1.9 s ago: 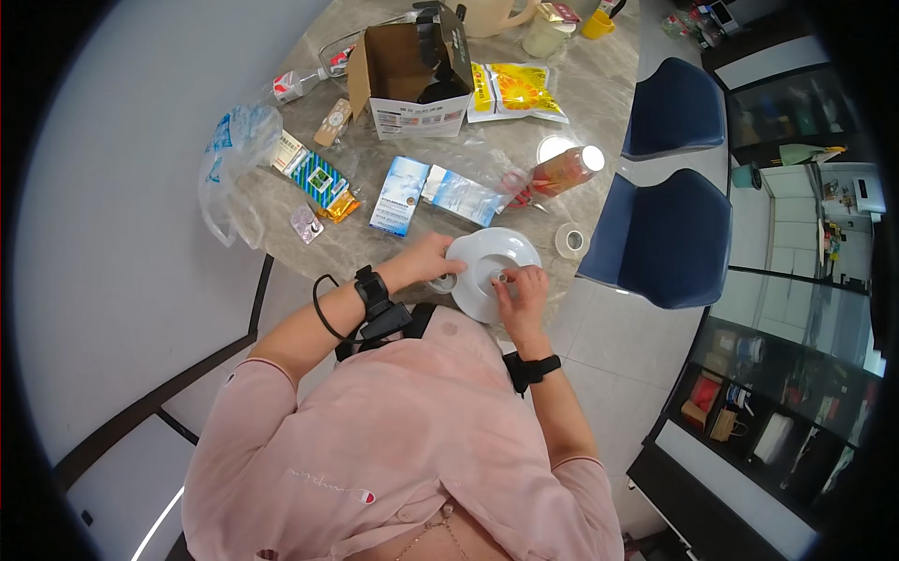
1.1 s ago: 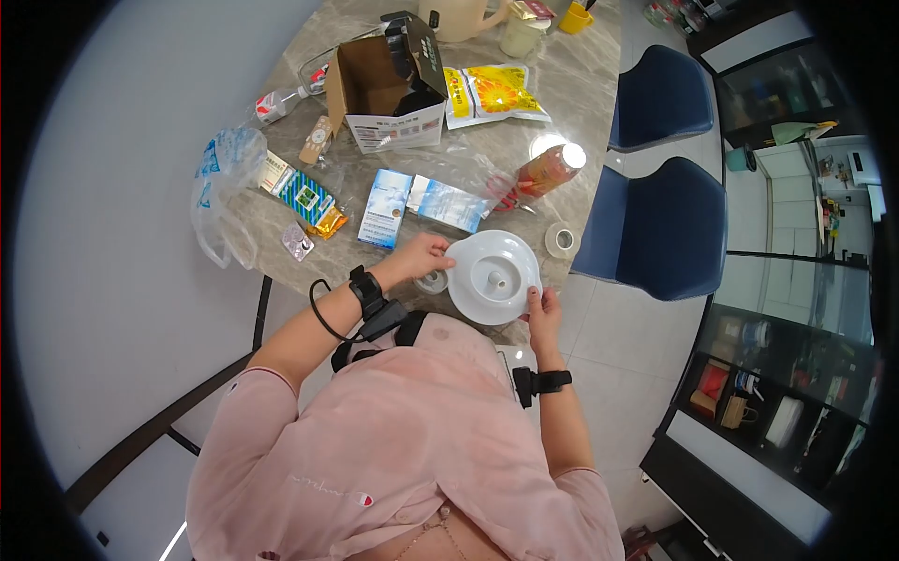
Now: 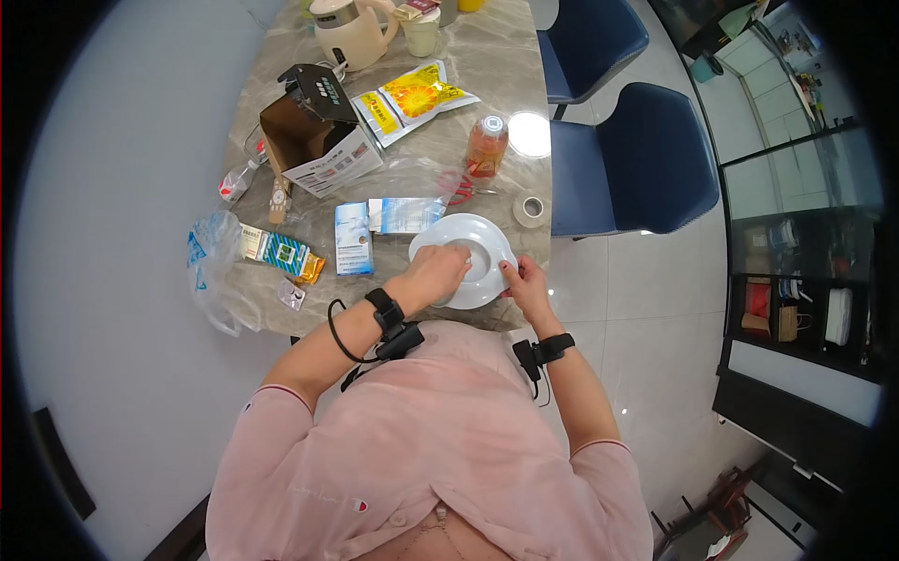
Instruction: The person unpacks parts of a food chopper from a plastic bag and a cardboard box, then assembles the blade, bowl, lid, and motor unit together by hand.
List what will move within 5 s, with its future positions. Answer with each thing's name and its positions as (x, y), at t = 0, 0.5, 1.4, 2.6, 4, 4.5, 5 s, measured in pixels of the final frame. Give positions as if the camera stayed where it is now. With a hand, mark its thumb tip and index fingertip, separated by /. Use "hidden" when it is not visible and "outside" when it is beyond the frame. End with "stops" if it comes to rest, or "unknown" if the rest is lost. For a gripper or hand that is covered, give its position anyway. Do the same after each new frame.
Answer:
white chopper lid: (465, 261) (462, 272) (461, 280) (554, 272) (523, 288) (455, 280) (456, 275)
left hand: (470, 270)/(461, 264) (470, 278)/(458, 273) (467, 292)/(460, 273) (453, 288)/(459, 270) (455, 288)/(459, 267) (397, 286)/(405, 266) (407, 279)/(407, 275)
right hand: (501, 263)/(506, 270) (497, 266)/(502, 272) (497, 274)/(506, 270) (550, 286)/(550, 278) (538, 298)/(547, 284) (484, 280)/(500, 254) (490, 271)/(504, 253)

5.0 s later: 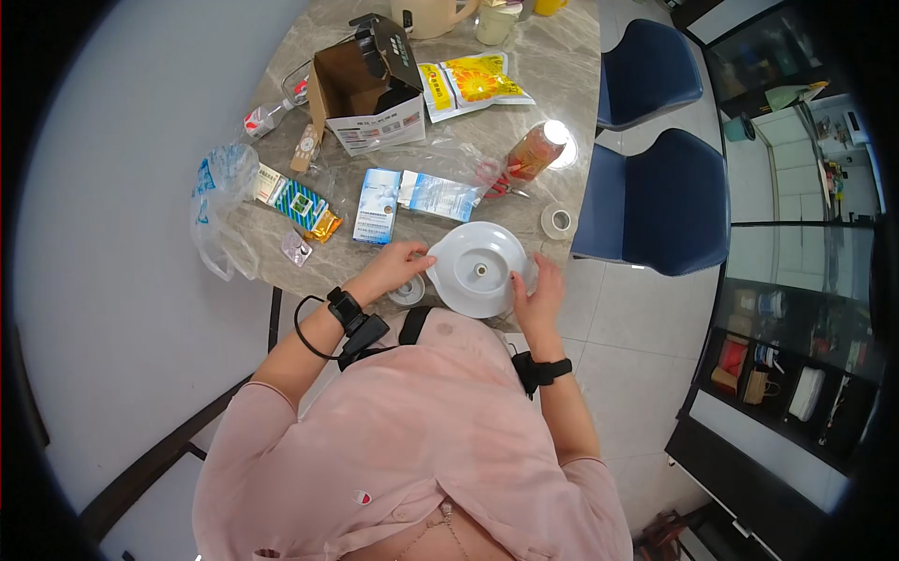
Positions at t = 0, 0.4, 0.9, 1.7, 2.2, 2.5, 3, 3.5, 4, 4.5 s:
round gray plunger cap: (406, 289) (406, 289) (491, 281) (489, 349) (481, 347) (503, 326) (532, 336) (544, 334) (535, 329) (531, 312)
left hand: (431, 262)/(429, 257) (423, 244)/(414, 258) (478, 248)/(478, 266) (473, 273)/(477, 264) (448, 269)/(454, 263) (417, 233)/(422, 228) (388, 97)/(382, 85) (403, 86)/(399, 61) (403, 74)/(396, 64) (209, 110)/(223, 105)
right hand: (516, 274)/(534, 260) (524, 281)/(531, 280) (492, 297)/(499, 275) (493, 355)/(482, 328) (488, 357)/(480, 327) (527, 316)/(506, 293) (545, 311)/(533, 307) (535, 319)/(531, 317) (528, 314)/(523, 312) (521, 302)/(515, 300)

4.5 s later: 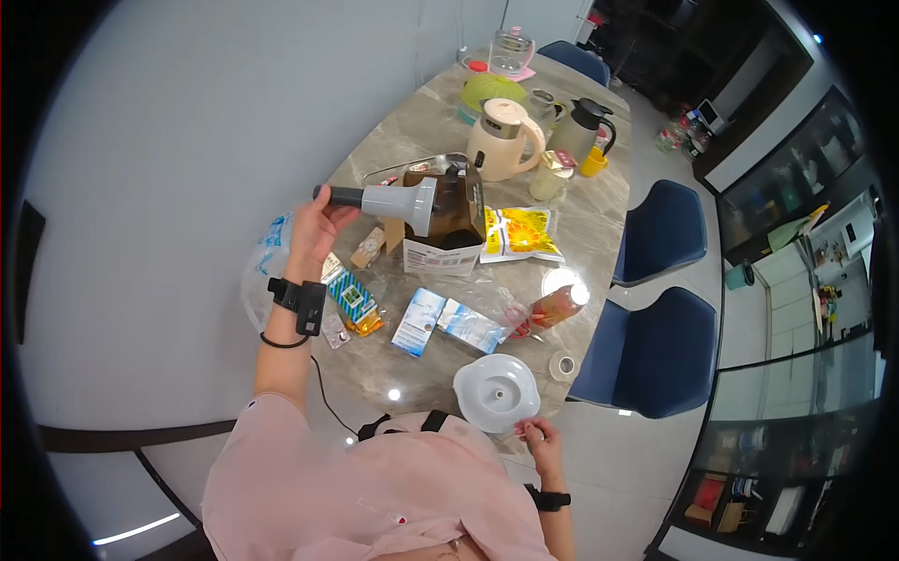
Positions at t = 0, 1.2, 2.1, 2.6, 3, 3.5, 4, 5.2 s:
round gray plunger cap: (537, 432) (544, 449) (570, 442) (554, 416) (539, 410) (520, 404) hidden hidden
gray and black chopper plunger unit: (389, 202) (485, 365) (528, 398) (517, 397) (507, 402) (516, 401) (478, 388) (459, 384)
left hand: (325, 187)/(335, 189) (463, 310)/(472, 317) (519, 398)/(534, 378) (515, 412)/(528, 391) (511, 407)/(521, 391) (515, 417)/(528, 398) (481, 390)/(491, 356) (461, 377)/(473, 369)
right hand: (525, 425)/(520, 423) (536, 440)/(535, 435) (563, 429)/(561, 424) (533, 410)/(553, 386) (488, 414)/(498, 380) (507, 414)/(514, 374) (495, 392)/(492, 372) (474, 397)/(461, 378)

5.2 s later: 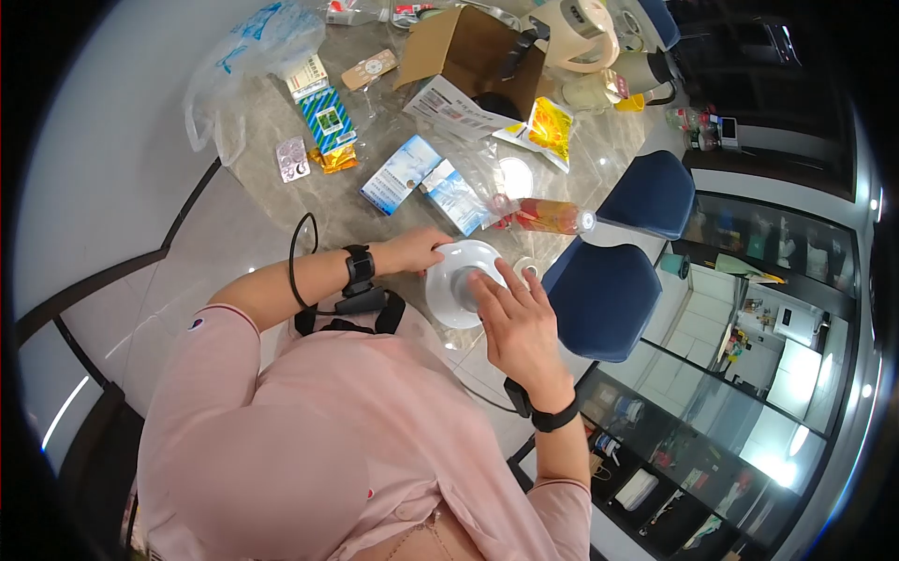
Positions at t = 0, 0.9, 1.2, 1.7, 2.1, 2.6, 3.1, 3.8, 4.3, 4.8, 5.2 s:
round gray plunger cap: hidden hidden hidden hidden hidden hidden hidden hidden hidden (546, 296) (531, 257)
gray and black chopper plunger unit: (471, 288) (469, 283) (475, 286) (478, 289) (483, 295) (474, 291) (471, 287) (465, 292) (467, 289) (492, 291) (486, 278)
left hand: (440, 260)/(453, 253) (442, 258)/(455, 250) (442, 258)/(453, 249) (442, 259)/(451, 254) (442, 260)/(453, 252) (438, 284)/(467, 236) (436, 282)/(469, 236) (435, 281)/(469, 236) (434, 281)/(468, 239) (443, 274)/(456, 251) (444, 272)/(445, 262)
right hand: (484, 309)/(477, 282) (475, 295)/(478, 276) (492, 297)/(499, 272) (492, 297)/(499, 278) (496, 292)/(509, 265) (483, 288)/(492, 269) (471, 300)/(476, 283) (471, 304)/(472, 289) (476, 290)/(481, 276) (596, 345)/(604, 312) (498, 304)/(493, 305)

